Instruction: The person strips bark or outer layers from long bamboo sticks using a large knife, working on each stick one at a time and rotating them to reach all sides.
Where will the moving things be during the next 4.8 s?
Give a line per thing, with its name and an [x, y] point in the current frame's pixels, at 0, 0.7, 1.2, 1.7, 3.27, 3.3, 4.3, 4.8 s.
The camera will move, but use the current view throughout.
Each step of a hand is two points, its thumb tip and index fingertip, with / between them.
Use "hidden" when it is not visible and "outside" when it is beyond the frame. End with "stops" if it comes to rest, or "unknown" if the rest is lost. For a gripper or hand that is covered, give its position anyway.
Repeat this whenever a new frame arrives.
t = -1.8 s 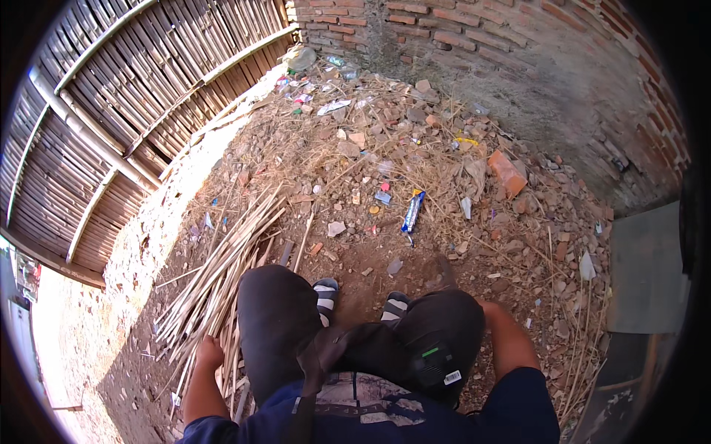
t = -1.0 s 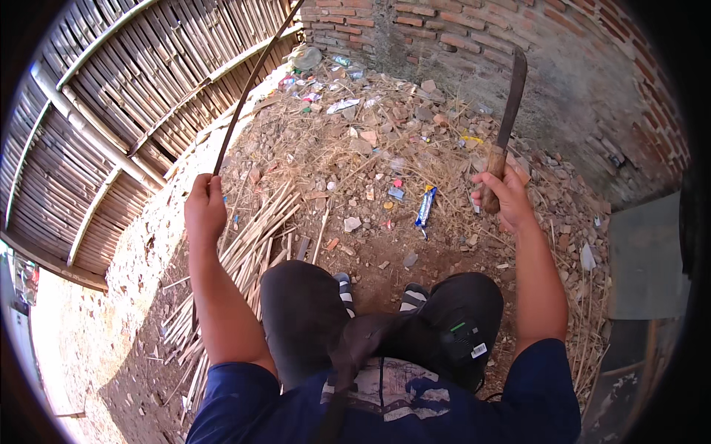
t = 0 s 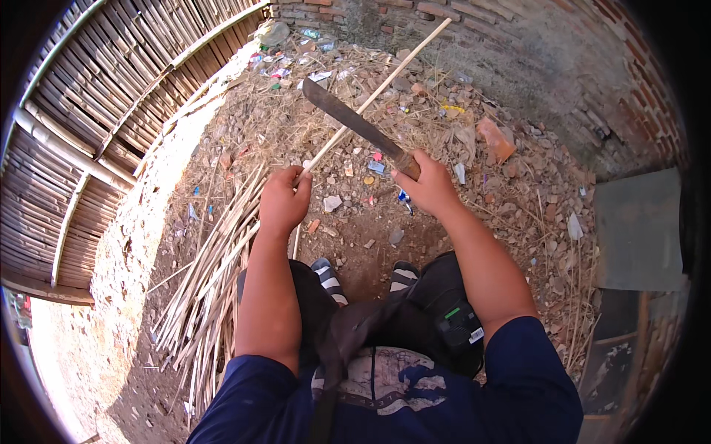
large knife with wooden handle: [361, 127] [367, 123] [344, 147] [365, 131] [370, 130] [362, 141] [362, 153] [386, 127]
long thin bamboo strip: [309, 168] [315, 169] [329, 171] [336, 175] [334, 179] [337, 178] [325, 184] [322, 182]
left hand: [307, 175]/[300, 173] [314, 175]/[312, 177] [322, 180]/[319, 177] [328, 184]/[324, 182] [332, 185]/[328, 182] [334, 184]/[330, 181] [326, 189]/[321, 188] [318, 188]/[313, 186]
right hand: [397, 176]/[408, 165] [403, 179]/[407, 155] [394, 188]/[403, 173] [399, 181]/[408, 170] [403, 184]/[411, 173] [400, 187]/[408, 175] [401, 194]/[408, 182] [408, 181]/[413, 169]

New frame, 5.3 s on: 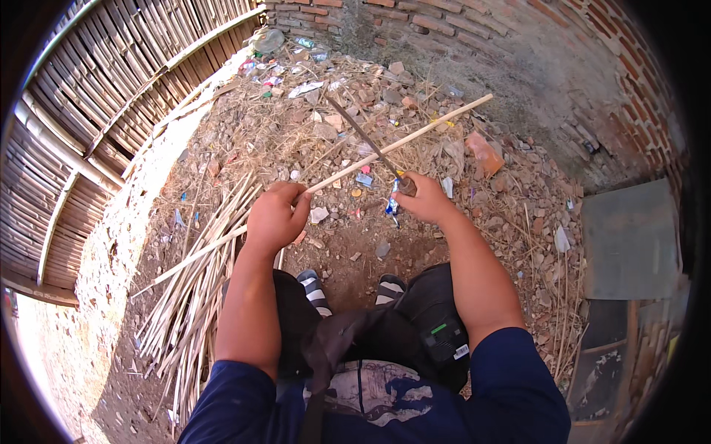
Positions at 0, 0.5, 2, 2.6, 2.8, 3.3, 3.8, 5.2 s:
large knife with wooden handle: [367, 139] [380, 134] [342, 171] [351, 165] [345, 169] [336, 178] [349, 172] [336, 173]
long thin bamboo strip: [312, 190] [311, 194] [314, 199] [323, 194] [320, 199] [315, 201] [315, 205] [320, 199]
left hand: [307, 195]/[302, 194] [302, 201]/[297, 198] [307, 207]/[302, 204] [319, 204]/[314, 200] [314, 205]/[309, 203] [308, 207]/[303, 206] [312, 212]/[307, 210] [322, 206]/[314, 209]
right hand: [392, 195]/[399, 184] [397, 188]/[405, 179] [381, 212]/[388, 195] [381, 215]/[386, 197] [380, 218]/[385, 196] [376, 217]/[381, 196] [384, 216]/[383, 191] [377, 215]/[385, 208]

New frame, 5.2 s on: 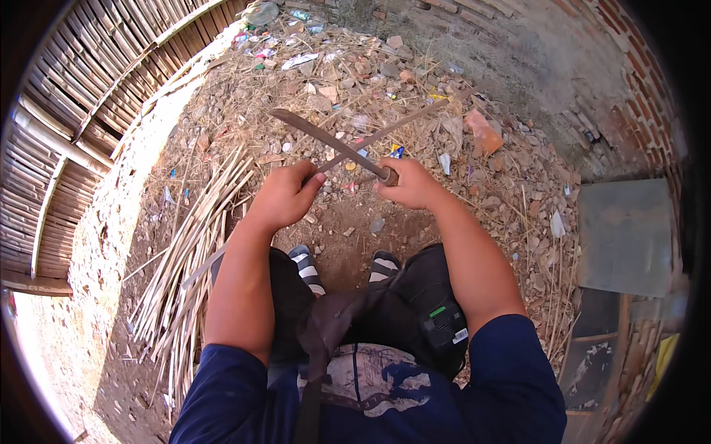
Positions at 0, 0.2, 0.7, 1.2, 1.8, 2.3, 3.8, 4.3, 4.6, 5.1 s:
large knife with wooden handle: [336, 144] [339, 144] [333, 154] [334, 147] [342, 145] [348, 140] [347, 140] [347, 132] [360, 126] [338, 148]
long thin bamboo strip: [318, 171] [320, 172] [324, 188] [325, 178] [325, 179] [324, 184] [324, 173] [321, 169] [323, 169] [320, 177]
left hand: [320, 179]/[311, 182] [323, 177]/[315, 181] [328, 189]/[318, 194] [324, 184]/[313, 190] [323, 185]/[316, 196] [334, 197]/[318, 202] [323, 181]/[311, 189] [317, 177]/[305, 186] [320, 176]/[306, 187] [318, 180]/[311, 190]
right hand: [378, 189]/[386, 183] [380, 190]/[385, 178] [380, 196]/[380, 177] [378, 190]/[380, 170] [383, 191]/[387, 177] [387, 189]/[389, 172] [388, 186]/[392, 170] [383, 178]/[391, 165] [385, 181]/[393, 167] [380, 192]/[383, 167]

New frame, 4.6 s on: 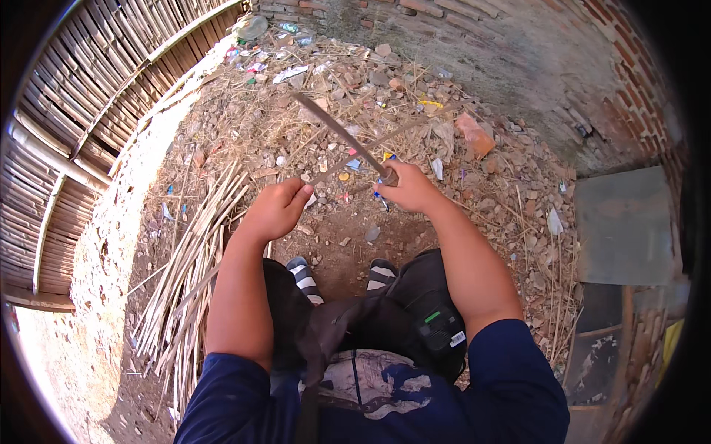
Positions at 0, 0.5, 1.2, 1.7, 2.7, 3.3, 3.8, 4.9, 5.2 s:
large knife with wooden handle: [348, 138] [328, 160] [393, 117] [386, 114] [452, 115] [444, 115] [374, 107] [395, 101] [368, 116]
long thin bamboo strip: [312, 182] [310, 190] [310, 196] [307, 198] [288, 189] [293, 204] [310, 205] [305, 185] [307, 184]
left hand: [309, 189]/[297, 200] [308, 193]/[302, 203] [307, 203]/[304, 221] [305, 204]/[303, 223] [289, 198]/[282, 210] [294, 214]/[284, 220] [322, 208]/[313, 198] [304, 192]/[293, 204] [306, 192]/[294, 203]
right hand: [375, 191]/[382, 176] [371, 201]/[373, 176] [395, 174]/[401, 165] [393, 173]/[401, 163] [424, 146]/[428, 146] [422, 153]/[424, 153] [386, 169]/[392, 161] [392, 162]/[404, 151] [393, 168]/[405, 162]

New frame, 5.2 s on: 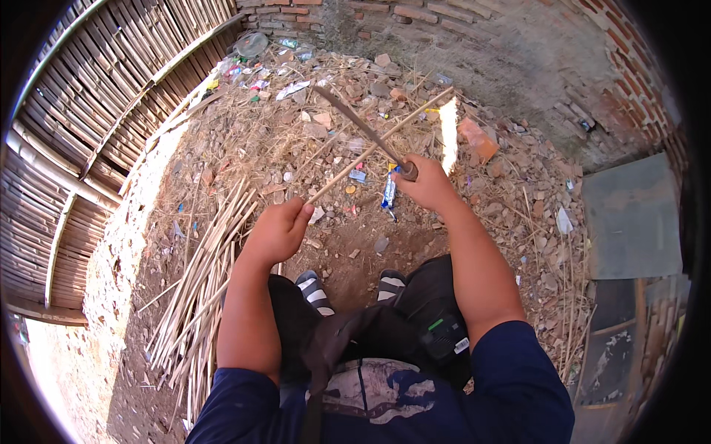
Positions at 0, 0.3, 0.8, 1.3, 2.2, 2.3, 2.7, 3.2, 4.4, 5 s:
large knife with wooden handle: [366, 130] [350, 141] [343, 156] [358, 143] [367, 132] [412, 122] [395, 126] [414, 124] [355, 151] [395, 127]
long thin bamboo strip: [310, 201] [306, 202] [311, 205] [308, 208] [314, 212] stops
left hand: [308, 208]/[298, 220] [305, 209]/[296, 221] [311, 211]/[301, 223] [312, 213]/[304, 228] [320, 213]/[310, 222] stops
right hand: [394, 180]/[405, 174] [388, 186]/[397, 174] [388, 190]/[395, 179] [395, 184]/[405, 174] [393, 185]/[400, 175] [404, 174]/[411, 163] [401, 182]/[409, 171] [405, 178]/[413, 171] [394, 201]/[398, 182] [402, 183]/[411, 172]

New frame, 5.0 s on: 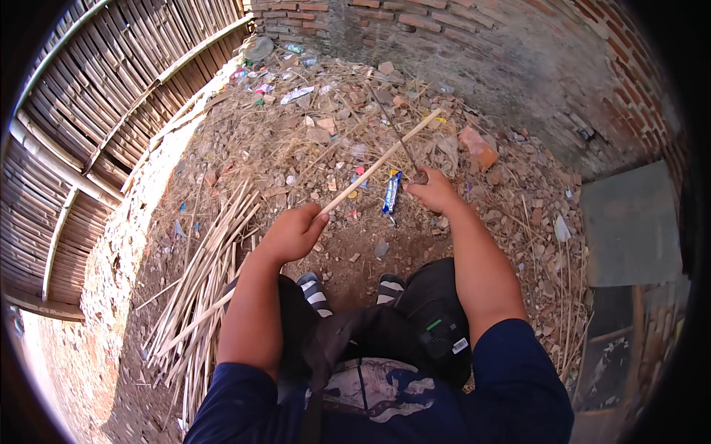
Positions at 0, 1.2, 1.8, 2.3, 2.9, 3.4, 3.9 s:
large knife with wooden handle: [397, 133] [378, 139] [406, 146] [393, 138] stops
long thin bamboo strip: [315, 219] [313, 219] [332, 231] [321, 231] [322, 230] [336, 217] [335, 221]
left hand: [325, 218]/[314, 224] [326, 218]/[318, 222] [258, 167]/[269, 98] [217, 350]/[181, 206] [247, 318]/[204, 206] [245, 312]/[194, 208] [245, 317]/[177, 213]
right hand: [403, 188]/[412, 178] [401, 189]/[409, 180] [395, 194]/[392, 188] [385, 193]/[383, 189] stops

